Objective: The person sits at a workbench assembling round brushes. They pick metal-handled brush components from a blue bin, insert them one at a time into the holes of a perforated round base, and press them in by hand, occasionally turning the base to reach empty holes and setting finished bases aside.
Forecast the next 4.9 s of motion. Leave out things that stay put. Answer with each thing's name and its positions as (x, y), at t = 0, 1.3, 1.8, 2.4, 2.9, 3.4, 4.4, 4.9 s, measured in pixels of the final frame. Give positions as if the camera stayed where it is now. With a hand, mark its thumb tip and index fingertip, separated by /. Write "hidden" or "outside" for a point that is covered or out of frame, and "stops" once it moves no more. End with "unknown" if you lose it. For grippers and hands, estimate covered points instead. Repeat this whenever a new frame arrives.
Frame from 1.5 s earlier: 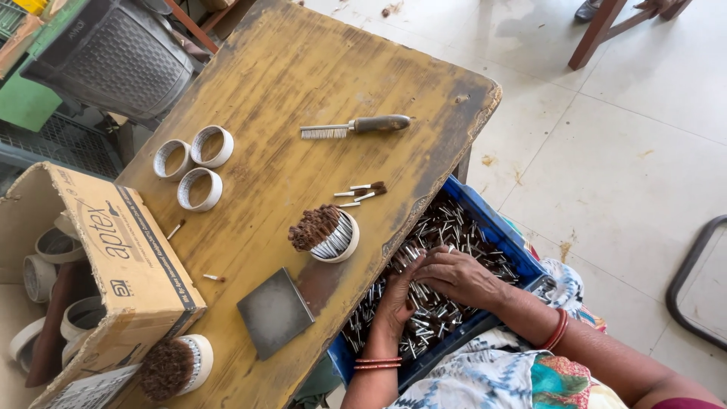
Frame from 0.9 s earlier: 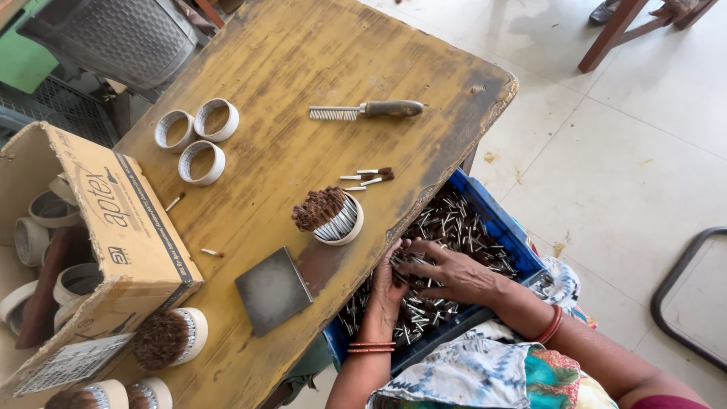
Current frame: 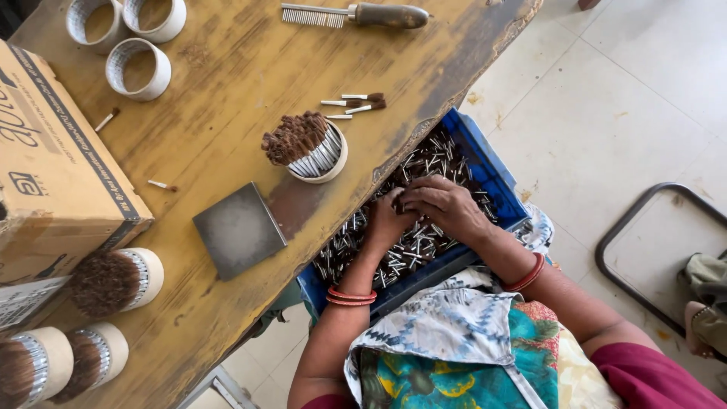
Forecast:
bunch of small brown-bristled brush heads with metal ferrules: (401, 203) (400, 204) (397, 193) (385, 208) (397, 188) (396, 194) (394, 200) (390, 192)
left hand: (420, 211)/(413, 196) (414, 205)/(411, 190) (403, 190)/(413, 186) (386, 182)/(387, 174) (396, 183)/(409, 180) (421, 208)/(417, 194) (413, 209)/(411, 202) (406, 194)/(409, 185)
right hand: (417, 209)/(408, 193) (411, 216)/(403, 191) (416, 218)/(409, 202) (405, 238)/(389, 203) (412, 228)/(402, 215) (423, 204)/(413, 195) (413, 220)/(399, 208) (418, 211)/(411, 198)

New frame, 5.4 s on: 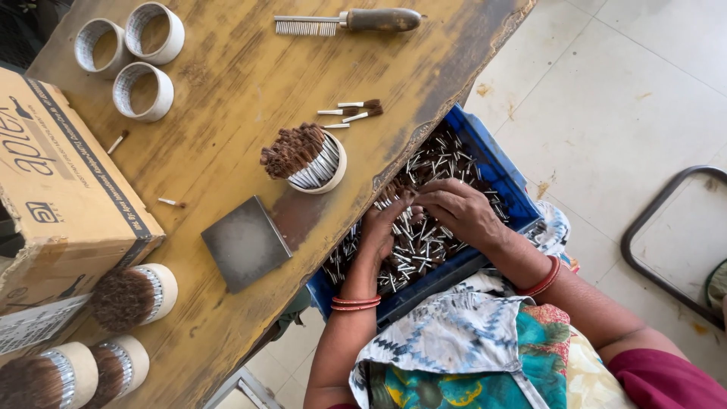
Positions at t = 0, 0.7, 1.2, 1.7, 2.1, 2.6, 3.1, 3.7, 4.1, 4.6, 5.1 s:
bunch of small brown-bristled brush heads with metal ferrules: (390, 198) (392, 203) (398, 206) (407, 209) (394, 197) (400, 207) (407, 210) (399, 201) (400, 204) stops
left hand: (406, 198)/(398, 184) (408, 202)/(403, 185) (391, 189)/(393, 188) (429, 218)/(428, 196) (409, 197)/(409, 188) (397, 192)/(396, 188) (427, 217)/(424, 189) (421, 210)/(418, 195) (400, 189)/(401, 183) (411, 202)/(412, 194) (402, 199)/(400, 190)
right hand: (426, 209)/(419, 199) (413, 238)/(394, 194) (428, 219)/(412, 211) (410, 236)/(398, 187) (421, 217)/(413, 200) (420, 230)/(406, 222) (413, 242)/(396, 189) (422, 216)/(409, 201) (419, 222)/(405, 214) (426, 202)/(423, 200) (415, 232)/(398, 224)

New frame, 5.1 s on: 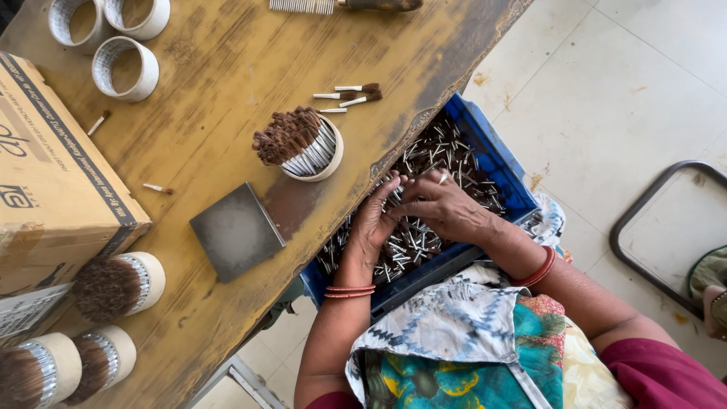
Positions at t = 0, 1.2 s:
bunch of small brown-bristled brush heads with metal ferrules: (396, 193) (405, 206)
left hand: (396, 182)/(394, 173) (424, 207)/(423, 183)
right hand: (409, 217)/(392, 208) (406, 233)/(387, 178)

